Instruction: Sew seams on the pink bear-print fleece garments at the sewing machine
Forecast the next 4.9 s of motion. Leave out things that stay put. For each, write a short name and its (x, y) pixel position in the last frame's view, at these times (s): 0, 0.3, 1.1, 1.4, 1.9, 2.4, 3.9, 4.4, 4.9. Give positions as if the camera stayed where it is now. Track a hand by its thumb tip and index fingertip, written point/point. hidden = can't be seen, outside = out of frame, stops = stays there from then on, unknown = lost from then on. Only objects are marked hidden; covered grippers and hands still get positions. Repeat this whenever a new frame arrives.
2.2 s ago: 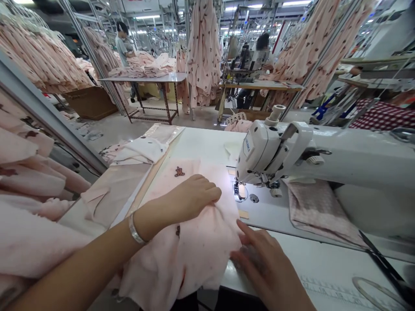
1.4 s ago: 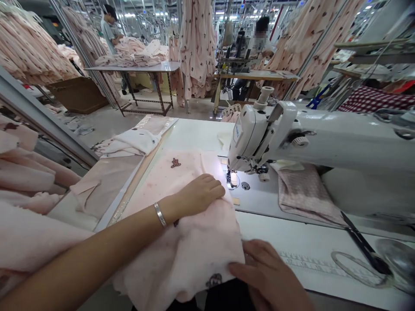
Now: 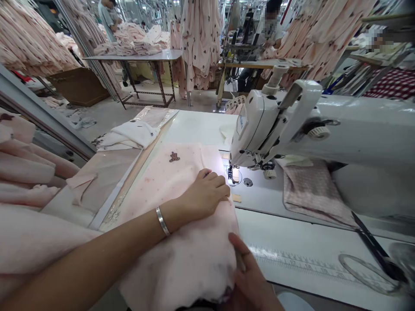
pink bear-print fleece garment: (182, 235) (183, 236) (177, 221) (182, 216) (185, 214) (185, 210) (156, 179) (163, 184) (164, 187)
left hand: (225, 195)/(226, 198) (227, 198)/(226, 201) (227, 214)/(229, 211) (231, 196)/(232, 186) (231, 192)/(231, 181) (228, 186)/(229, 188) (159, 189)/(161, 170) (190, 199)/(186, 173) (189, 205)/(186, 177)

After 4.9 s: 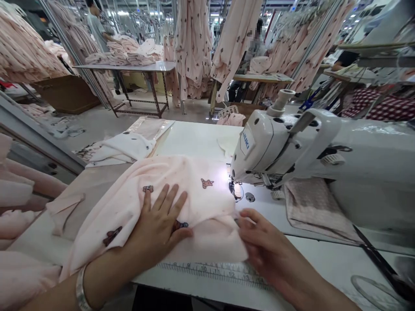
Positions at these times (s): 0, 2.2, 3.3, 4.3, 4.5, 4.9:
pink bear-print fleece garment: (162, 207) (166, 196) (168, 197) (165, 194) (167, 191) (166, 189)
left hand: (190, 227)/(186, 194) (227, 212)/(227, 205) (230, 205)/(230, 197) (227, 214)/(231, 203) (228, 212)/(233, 201) (228, 212)/(232, 198)

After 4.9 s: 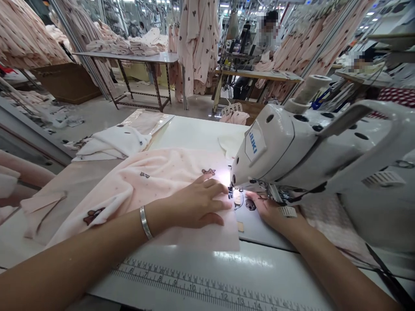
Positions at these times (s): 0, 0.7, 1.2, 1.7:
pink bear-print fleece garment: (156, 192) (145, 226) (182, 263) (190, 255)
left hand: (225, 222)/(231, 206) (178, 275)/(192, 238) (228, 239)/(233, 214) (233, 227)/(233, 213)
right hand: (250, 197)/(254, 201) (240, 213)/(248, 215) (261, 200)/(255, 199) (240, 250)/(237, 214)

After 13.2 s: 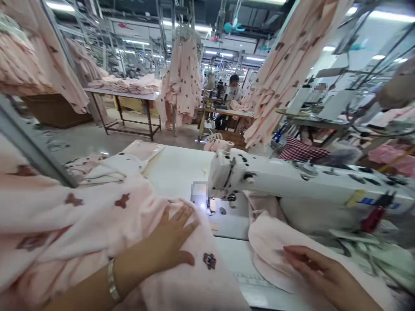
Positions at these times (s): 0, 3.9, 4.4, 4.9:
pink bear-print fleece garment: (120, 233) (141, 226) (142, 228) (132, 228)
rounded pink fleece pocket piece: (280, 249) (199, 261) (202, 264) (191, 231)
left hand: (199, 264)/(204, 226) (216, 254)/(214, 232) (214, 257)/(214, 233) (202, 220)/(205, 205)

